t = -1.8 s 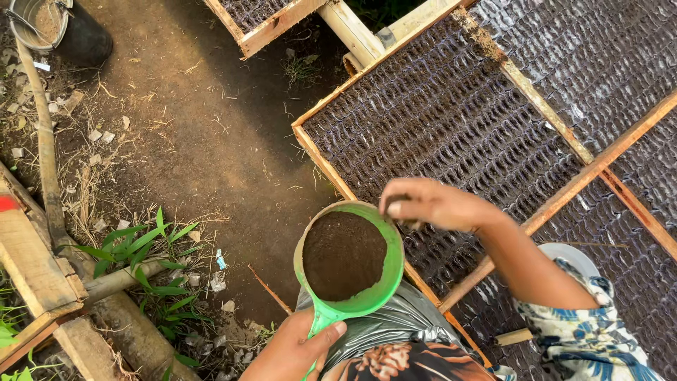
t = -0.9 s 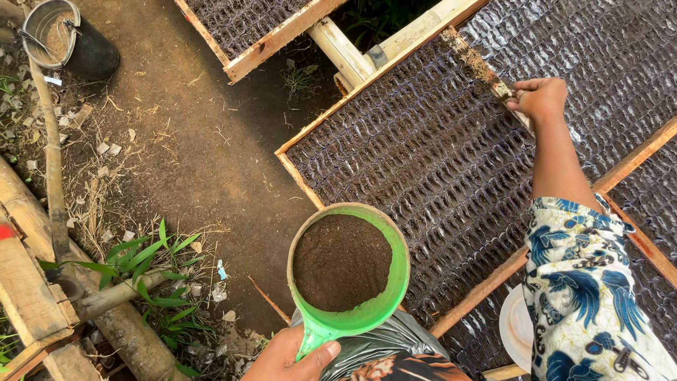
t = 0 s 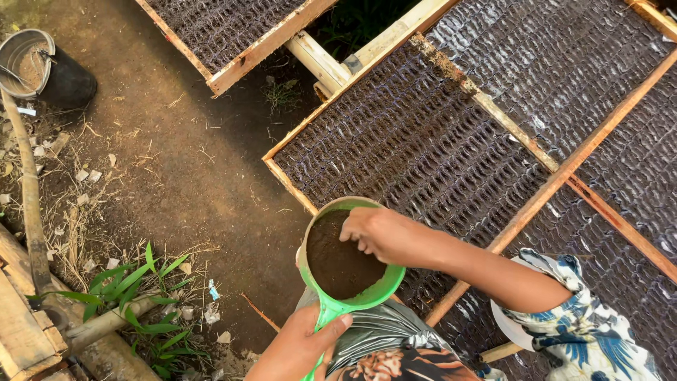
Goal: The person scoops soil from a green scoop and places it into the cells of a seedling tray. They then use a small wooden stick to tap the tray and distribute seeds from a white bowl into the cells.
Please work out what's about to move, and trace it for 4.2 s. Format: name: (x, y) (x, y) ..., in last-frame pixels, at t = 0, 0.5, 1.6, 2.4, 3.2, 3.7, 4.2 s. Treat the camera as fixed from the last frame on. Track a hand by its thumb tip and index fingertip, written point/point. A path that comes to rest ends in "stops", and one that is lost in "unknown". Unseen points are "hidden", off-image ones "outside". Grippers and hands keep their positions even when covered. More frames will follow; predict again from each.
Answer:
green plastic scoop with soil: (350, 259) (361, 257) (319, 284) (315, 321) (333, 327) (332, 328) (338, 327)
left hand: (349, 320)/(338, 337) (355, 318)/(343, 330) (321, 355)/(325, 365) (321, 378)/outside outside outside outside
right hand: (374, 237)/(348, 244) (366, 271)/(361, 272) (414, 150)/(409, 146) (359, 218)/(340, 210) (339, 332)/(338, 331) (406, 213)/(396, 200) (425, 195)/(417, 177)

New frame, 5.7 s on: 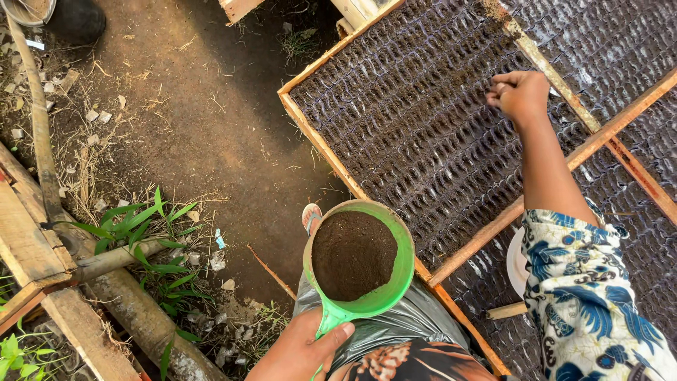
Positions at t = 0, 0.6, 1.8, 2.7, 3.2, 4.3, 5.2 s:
green plastic scoop with soil: (358, 265) (373, 257) (379, 255) (389, 215) (384, 191) (357, 156) (364, 278)
left hand: (349, 327)/(349, 336) (365, 319)/(372, 319) (368, 323)/(367, 332) (373, 277)/(356, 291) (360, 247)/(336, 258) (327, 205)/(317, 217) (358, 344)/(352, 358)
right hand: (496, 86)/(490, 84) (390, 230)/(366, 244) (500, 72)/(499, 72) (385, 213)/(366, 211) (412, 183)/(406, 186) (517, 79)/(512, 72) (354, 309)/(345, 290)

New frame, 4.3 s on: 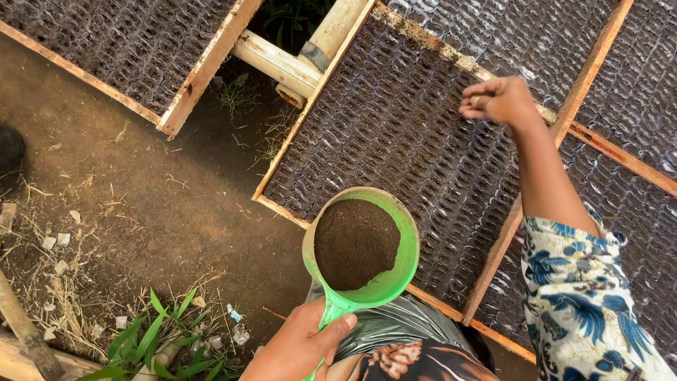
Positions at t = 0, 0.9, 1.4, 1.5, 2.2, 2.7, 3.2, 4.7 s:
green plastic scoop with soil: (360, 252) (409, 362) (418, 365) (414, 364) (421, 368) (433, 364) (418, 367) (391, 350)
left hand: (353, 319)/(347, 333) outside outside outside outside outside outside outside
right hand: (471, 103)/(465, 98) (405, 378)/(389, 360) (421, 368)/(419, 369) (418, 331)/(412, 335) (433, 307)/(418, 318) (432, 375)/(420, 367) (450, 203)/(432, 196) (415, 308)/(412, 310)

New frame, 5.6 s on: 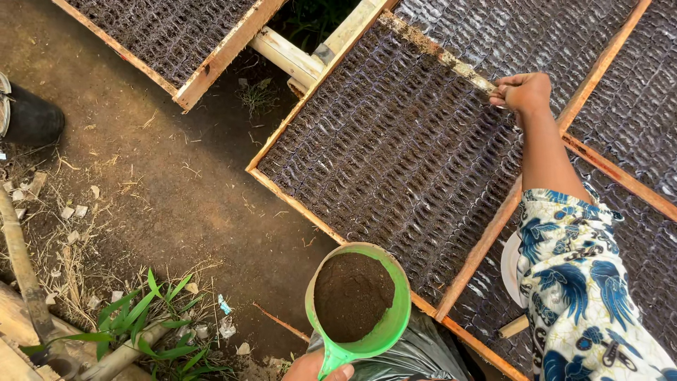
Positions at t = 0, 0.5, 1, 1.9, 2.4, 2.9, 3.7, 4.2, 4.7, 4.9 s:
green plastic scoop with soil: (358, 304) (356, 307) (342, 321) (336, 330) (347, 339) (358, 337) (358, 329) (359, 325) (380, 314) (391, 313)
left hand: (348, 364)/(357, 350) (345, 370)/(356, 347) outside/(343, 367) outside outside outside outside outside outside (368, 379)/outside
right hand: (496, 90)/(493, 87) (477, 110)/(475, 108) (440, 179)/(431, 172) (378, 295)/(373, 293) (450, 197)/(445, 189) (387, 327)/(354, 326) (446, 213)/(432, 200) (503, 139)/(497, 124) (383, 316)/(361, 306) (387, 338)/(378, 324)

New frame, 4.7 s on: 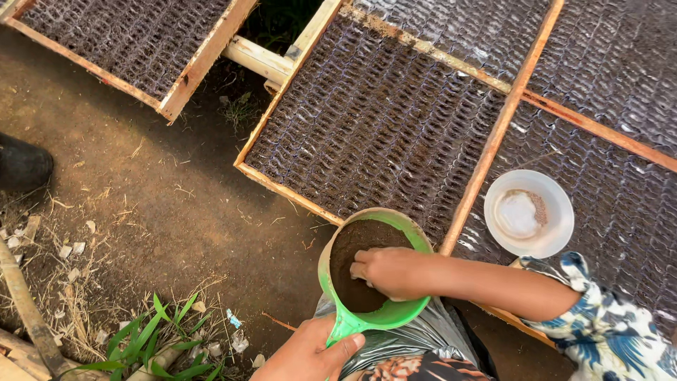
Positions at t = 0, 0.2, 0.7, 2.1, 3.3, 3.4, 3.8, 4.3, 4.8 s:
green plastic scoop with soil: (374, 273) (384, 269) (376, 250) (391, 221) (382, 239) (384, 244) (380, 267) (338, 275) (333, 282)
left hand: (361, 339)/(343, 350) (370, 331)/(358, 345) (365, 310)/(355, 324) (381, 279)/(363, 294) (373, 298)/(357, 313) (372, 305)/(358, 319) (366, 331)/(349, 346) (327, 342)/(318, 356) (323, 350)/(311, 367)
right hand: (380, 281)/(359, 276) (388, 303)/(378, 294) (434, 149)/(426, 152) (385, 244)/(369, 240) (488, 86)/(474, 77) (440, 141)/(425, 143) (371, 301)/(359, 278) (407, 240)/(395, 241) (439, 189)/(433, 183)

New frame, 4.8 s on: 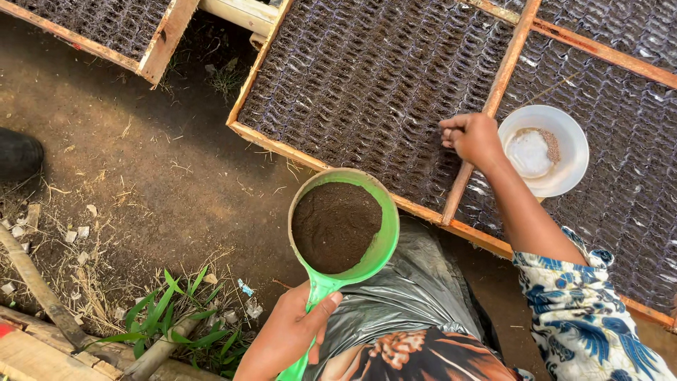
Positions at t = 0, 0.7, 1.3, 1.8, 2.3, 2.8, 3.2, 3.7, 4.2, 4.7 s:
green plastic scoop with soil: (343, 231) (377, 230) (363, 217) (370, 209) (382, 187) (402, 191) (394, 199) (381, 203) (373, 197) (376, 203)
left hand: (338, 297)/(328, 314) (368, 298)/(348, 316) (355, 284)/(351, 292) (362, 274)/(352, 288) (378, 250)/(360, 270) (392, 257)/(370, 270) (384, 265)/(363, 282) (373, 269)/(361, 285) (369, 262)/(359, 278) (368, 271)/(357, 284)
right hand: (445, 132)/(439, 126) (372, 258)/(355, 239) (435, 145)/(432, 147) (478, 40)/(478, 39) outside (394, 232)/(384, 210) (417, 194)/(412, 205) (478, 43)/(474, 40) (488, 18)/(490, 19) (472, 64)/(469, 62)

